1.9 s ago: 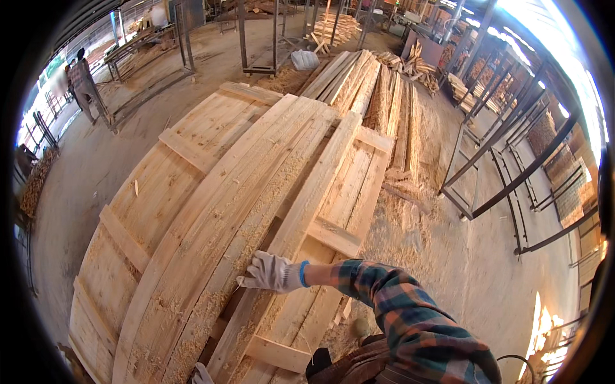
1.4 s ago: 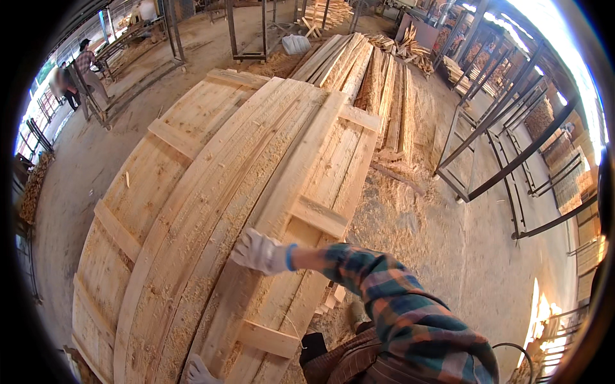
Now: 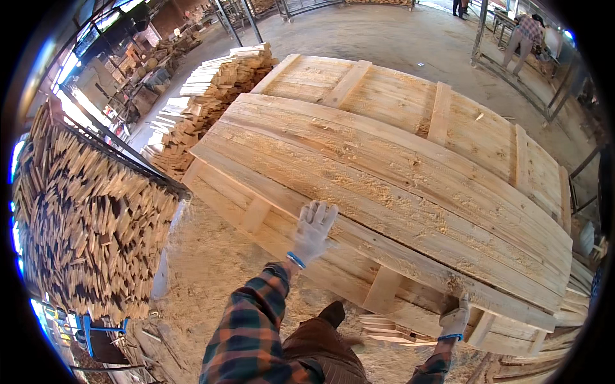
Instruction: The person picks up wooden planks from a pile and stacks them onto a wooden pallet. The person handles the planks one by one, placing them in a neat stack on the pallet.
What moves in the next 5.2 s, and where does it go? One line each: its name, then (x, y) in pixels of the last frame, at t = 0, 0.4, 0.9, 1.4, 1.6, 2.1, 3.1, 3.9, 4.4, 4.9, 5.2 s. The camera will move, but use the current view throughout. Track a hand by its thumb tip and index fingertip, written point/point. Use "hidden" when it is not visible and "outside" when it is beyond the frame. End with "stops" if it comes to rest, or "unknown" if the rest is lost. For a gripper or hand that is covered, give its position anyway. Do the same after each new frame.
long wooden plank: (365, 243) (375, 248) (447, 263) (468, 289) (470, 295) (465, 289) (352, 222) stops
long brown wooden plank: hidden hidden hidden hidden hidden hidden hidden (517, 378) outside (528, 383) (528, 383)
left hand: (336, 242)/(333, 207) (330, 241)/(328, 206) (347, 197)/(351, 176) (469, 155)/(465, 142) (478, 169)/(469, 156) (492, 203)/(494, 185) (502, 338)/(499, 334) outside/(454, 381) (472, 371)/(471, 370) (498, 362)/(492, 362) (502, 369)/(498, 369)
right hand: (467, 294)/(457, 295) (460, 293)/(455, 289) (444, 289)/(443, 281) (449, 286)/(436, 284) (447, 287)/(435, 287) (443, 284)/(430, 286) outside (477, 382)/outside outside (496, 369)/(489, 377) (503, 373)/(495, 374)

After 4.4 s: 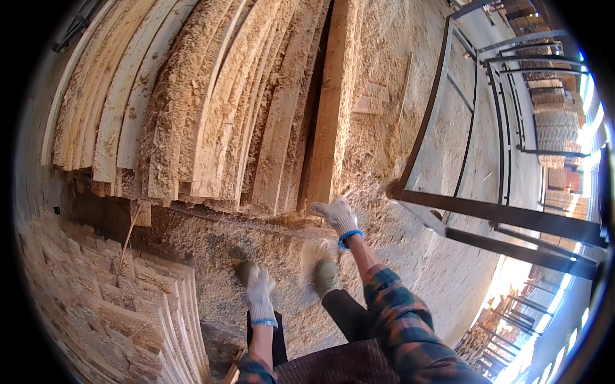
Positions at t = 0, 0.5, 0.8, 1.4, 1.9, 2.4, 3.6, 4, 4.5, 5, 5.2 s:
long knotty wooden plank: (285, 120) (275, 113) (287, 98) (277, 63) (311, 284) (331, 362) outside outside outside outside outside
long orange-edged wooden plank: hidden hidden hidden (529, 42) outside outside hidden outside hidden hidden hidden
long brown wooden plank: (332, 106) (321, 97) (321, 97) (321, 97) hidden hidden hidden hidden hidden hidden hidden
left hand: (262, 271)/(260, 274) (243, 200)/(248, 198) (254, 195)/(259, 192) outside/(224, 371) outside outside outside outside outside outside outside
right hand: (315, 207)/(335, 203) (259, 197)/(289, 183) (265, 194)/(276, 193) (289, 335)/(259, 326) (339, 305)/(312, 303) (352, 347)/(327, 341) outside outside outside outside outside

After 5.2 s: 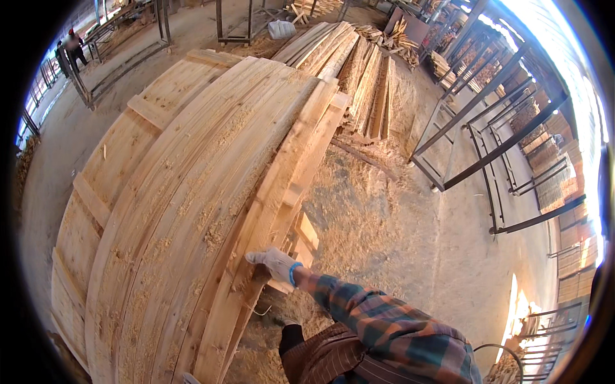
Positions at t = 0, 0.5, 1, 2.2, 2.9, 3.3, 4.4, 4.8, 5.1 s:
long knotty wooden plank: (250, 235) (245, 224) (301, 178) stops
long orange-edged wooden plank: (264, 240) (276, 234) (285, 228) (300, 192) stops
short knotty spacer board: hidden hidden (314, 224) (333, 238) (351, 242) (333, 231) (187, 237) (185, 235) (186, 229)
short spacer board: hidden hidden hidden (323, 252) (337, 257) (300, 235) (161, 241) (160, 238) (160, 231)
short spacer board: hidden hidden hidden hidden hidden hidden (286, 262) (300, 261) (303, 259)
left hand: outside/(182, 374) outside/(190, 378) (250, 340)/(229, 327) (329, 261)/(329, 266) (332, 289)/(336, 288) (311, 313)/(287, 294) (194, 295)/(175, 293) (192, 293)/(173, 291) (195, 287)/(176, 285)
right hand: (250, 259)/(255, 269) (256, 275)/(260, 285) (278, 280)/(276, 283) (341, 249)/(335, 252) (348, 264)/(343, 269) (306, 245)/(304, 244) (302, 273)/(298, 277) (302, 258)/(300, 265) (305, 258)/(304, 262)

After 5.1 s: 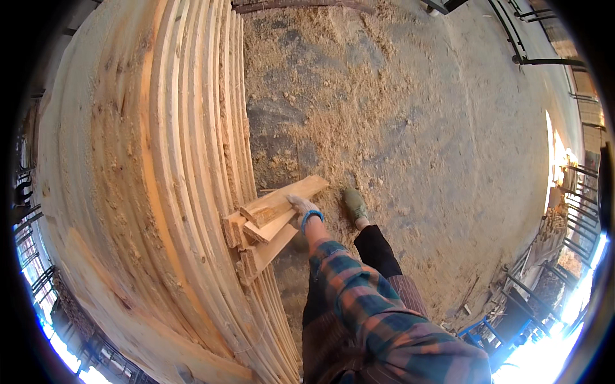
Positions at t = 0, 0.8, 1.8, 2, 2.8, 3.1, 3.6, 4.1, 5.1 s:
short knotty spacer board: (130, 317) (150, 310) (153, 290) (152, 293) (161, 289) (162, 302) (154, 290) (147, 291) (168, 301)
short spacer board: (125, 324) (143, 322) (127, 295) (124, 295) (141, 299) (143, 307) (127, 314) (127, 322) (143, 316)
short spacer board: (277, 221) (316, 234) (97, 13) (97, 8) (106, 4) stops
short spacer board: (283, 199) (270, 165) (270, 165) (270, 165) (270, 165) (262, 169) (283, 158) (81, 190) (85, 199)
left hand: (184, 348)/(176, 342) (190, 349)/(180, 339) (207, 321)/(208, 319) (201, 324)/(204, 322) (182, 327)/(188, 315) (180, 339)/(183, 328) (175, 328)/(176, 310) (167, 309)/(165, 298) (197, 325)/(202, 315)
right hand: (289, 192)/(293, 192) (318, 218)/(315, 218) outside outside (293, 96)/(290, 85) (273, 169)/(268, 143) (296, 166)/(305, 164) (83, 210)/(66, 176) (127, 221)/(104, 194)

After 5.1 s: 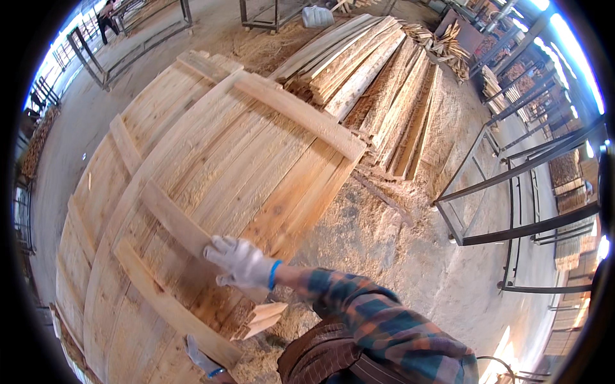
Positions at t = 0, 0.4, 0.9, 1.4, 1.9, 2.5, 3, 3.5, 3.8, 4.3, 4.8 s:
short knotty spacer board: (168, 307) (169, 303) (171, 297) (150, 348) (142, 337) (141, 335) (144, 341) stops
short spacer board: (164, 312) (167, 307) (167, 305) (153, 368) outside outside (125, 377) (128, 383) stops
short spacer board: hidden hidden hidden hidden hidden hidden hidden (244, 335) (243, 334) (255, 372) outside
left hand: (188, 339)/(188, 333) (191, 336)/(191, 332) (199, 320)/(193, 311) (185, 383)/(175, 366) outside outside outside outside (245, 383)/(247, 379) (266, 378)/(273, 381) outside
right hand: (222, 284)/(210, 249) (327, 143)/(335, 122) (264, 199)/(246, 193) (164, 362)/(157, 330) (171, 353)/(156, 336) (172, 350)/(157, 333) (171, 354)/(158, 339) (249, 326)/(265, 315) (248, 333)/(260, 319) outside/(262, 383) outside

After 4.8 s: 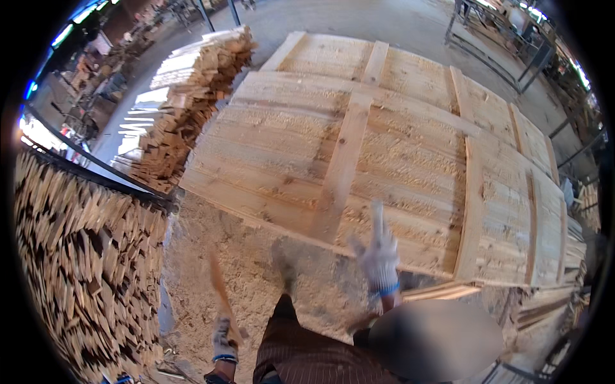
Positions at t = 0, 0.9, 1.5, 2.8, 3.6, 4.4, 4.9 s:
short spacer board: (343, 163) (356, 158) (352, 152) (366, 169) (462, 203) hidden hidden
short spacer board: (222, 293) (232, 120) (228, 118) (239, 130) hidden hidden hidden
left hand: (217, 325)/(221, 321) (220, 175)/(204, 161) (211, 174)/(191, 157) (329, 228)/(318, 197) (430, 306)/(429, 286) (509, 323)/(503, 323) (514, 320)/(507, 323)
right hand: (347, 239)/(375, 210) (337, 197)/(366, 180) (335, 195)/(365, 175) (359, 202)/(375, 185) (453, 316)/(460, 301) (500, 352)/(496, 352) (517, 336)/(513, 339)

